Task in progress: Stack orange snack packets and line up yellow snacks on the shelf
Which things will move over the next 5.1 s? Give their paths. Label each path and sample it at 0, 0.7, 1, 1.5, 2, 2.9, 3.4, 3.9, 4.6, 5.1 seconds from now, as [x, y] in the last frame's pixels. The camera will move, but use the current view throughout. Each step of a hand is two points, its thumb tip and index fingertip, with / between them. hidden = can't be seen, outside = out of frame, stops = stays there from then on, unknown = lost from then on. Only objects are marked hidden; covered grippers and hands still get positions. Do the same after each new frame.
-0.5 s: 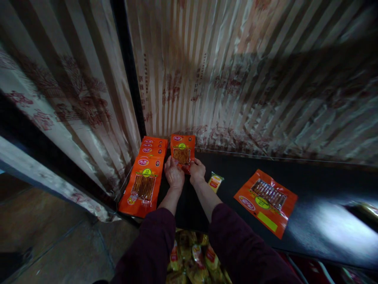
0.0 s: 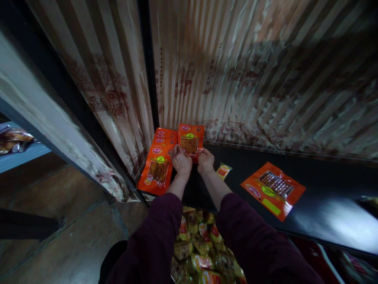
orange snack packet: [190, 144] [160, 158] [158, 165] [157, 165] [156, 167] [155, 170] stops
left hand: [182, 153]/[181, 145] [153, 168]/[151, 160] [150, 176]/[149, 168] [154, 175]/[151, 164] [163, 174]/[156, 162] [188, 225]/[191, 210] outside/[196, 273] outside/[181, 256] outside [206, 279]/[203, 259]
right hand: [199, 151]/[197, 148] [169, 165]/[167, 163] [168, 173]/[165, 170] [167, 176]/[168, 171] [172, 180]/[170, 171] [211, 271]/[204, 254] outside outside/[250, 269] outside unknown

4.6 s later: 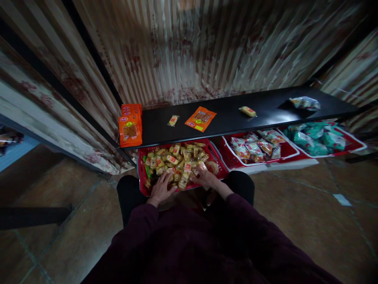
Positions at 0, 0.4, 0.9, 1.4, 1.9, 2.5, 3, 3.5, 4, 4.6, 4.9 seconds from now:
orange snack packet: [201, 118] [201, 118] [201, 118] [201, 118] [201, 118] [192, 129] [194, 129] [190, 138] [180, 143] [177, 147] [176, 150]
left hand: [174, 187]/[171, 174] [173, 170]/[172, 165] [150, 178]/[152, 175] [172, 178]/[171, 174] [175, 180]/[178, 182] [177, 154]/[179, 146] [196, 144]/[194, 132] [182, 147]/[187, 140] [170, 148]/[171, 149] [165, 140]/[164, 141] [166, 144]/[166, 147]

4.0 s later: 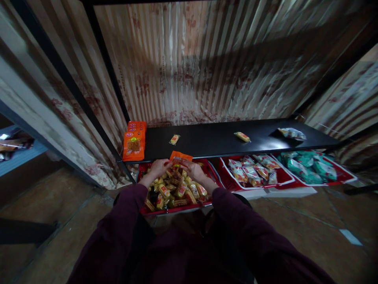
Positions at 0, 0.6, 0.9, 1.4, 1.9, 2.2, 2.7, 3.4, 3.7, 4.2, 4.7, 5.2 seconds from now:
orange snack packet: [180, 161] [177, 165] [176, 168] [176, 169] [170, 161] [172, 162] [172, 161] [169, 160] [166, 161] [165, 167] [170, 172] [167, 169]
left hand: [170, 165]/[171, 166] [167, 156]/[166, 157] [168, 161]/[167, 163] [169, 165]/[168, 166] [163, 159]/[162, 160] [164, 159]/[163, 160] [165, 165]/[161, 159] [175, 162]/[170, 158] [164, 161]/[168, 162] [159, 164]/[167, 164] [160, 167]/[168, 167] [159, 164]/[167, 164]
right hand: [184, 168]/[179, 165] [180, 159]/[181, 162] [180, 160]/[179, 162] [180, 158]/[180, 160] [180, 173]/[180, 171] [178, 176]/[178, 171] [179, 175]/[180, 171] [174, 177]/[170, 170] [171, 182]/[165, 173] [177, 171]/[174, 167] [181, 166]/[179, 166] [181, 173]/[175, 164]

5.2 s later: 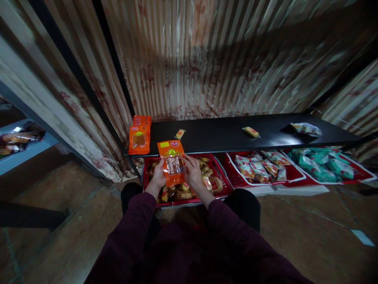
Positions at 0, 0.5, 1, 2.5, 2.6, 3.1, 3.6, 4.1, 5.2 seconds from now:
orange snack packet: [172, 163] [174, 159] [175, 156] [179, 159] [177, 159] [160, 147] [144, 138] stops
left hand: [165, 158]/[173, 157] [167, 154]/[176, 154] [168, 154]/[178, 154] [171, 164]/[170, 156] [170, 163]/[169, 155] [151, 152]/[153, 146] [136, 141]/[138, 135] [134, 140]/[135, 135] [141, 139]/[135, 136]
right hand: [187, 167]/[181, 158] [179, 166]/[178, 156] [173, 170]/[179, 156] [186, 158]/[181, 158] [184, 158]/[180, 157] [164, 145]/[162, 146] [149, 136]/[148, 140] [146, 138]/[145, 140] [148, 135]/[152, 129]

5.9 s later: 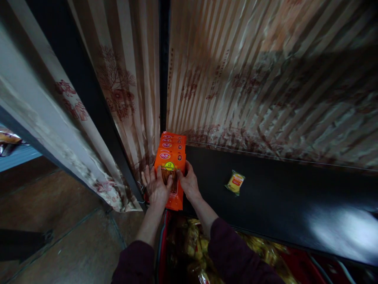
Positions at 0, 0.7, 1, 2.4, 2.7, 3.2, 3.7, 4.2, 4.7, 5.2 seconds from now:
left hand: [169, 176]/[160, 168] [169, 176]/[160, 166] [168, 176]/[159, 167] [168, 173]/[160, 164] [168, 172]/[160, 164] [162, 172]/[159, 165] [167, 175]/[168, 164] [170, 176]/[165, 165] [170, 178]/[167, 167] [165, 183]/[164, 172]
right hand: [178, 169]/[184, 160] [183, 155]/[182, 159] [184, 156]/[182, 159] [187, 157]/[186, 155] [178, 160]/[179, 151] [168, 165]/[169, 157] [168, 166]/[168, 158] [168, 167]/[167, 157] [174, 175]/[173, 167] [183, 181]/[184, 171]

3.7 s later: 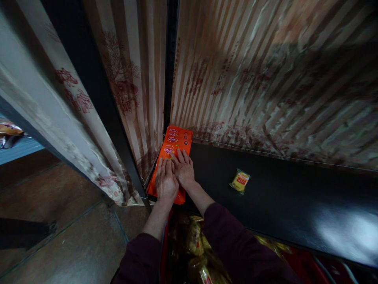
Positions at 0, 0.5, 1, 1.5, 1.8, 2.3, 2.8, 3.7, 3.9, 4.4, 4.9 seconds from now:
left hand: [170, 171]/[171, 160] [174, 173]/[169, 162] [173, 175]/[170, 163] [169, 179]/[167, 169] [171, 185]/[166, 171] [175, 194]/[168, 172] [164, 200]/[170, 177] [163, 194]/[171, 175] [163, 194]/[170, 174] [163, 196]/[171, 175] [162, 193]/[172, 173]
right hand: [171, 163]/[171, 154] [171, 163]/[171, 154] [178, 171]/[176, 163] [187, 178]/[188, 168] [185, 186]/[185, 174] [183, 189]/[183, 176] [182, 189]/[182, 175] [181, 186]/[181, 174] [181, 187]/[182, 174] [184, 190]/[183, 175] unknown

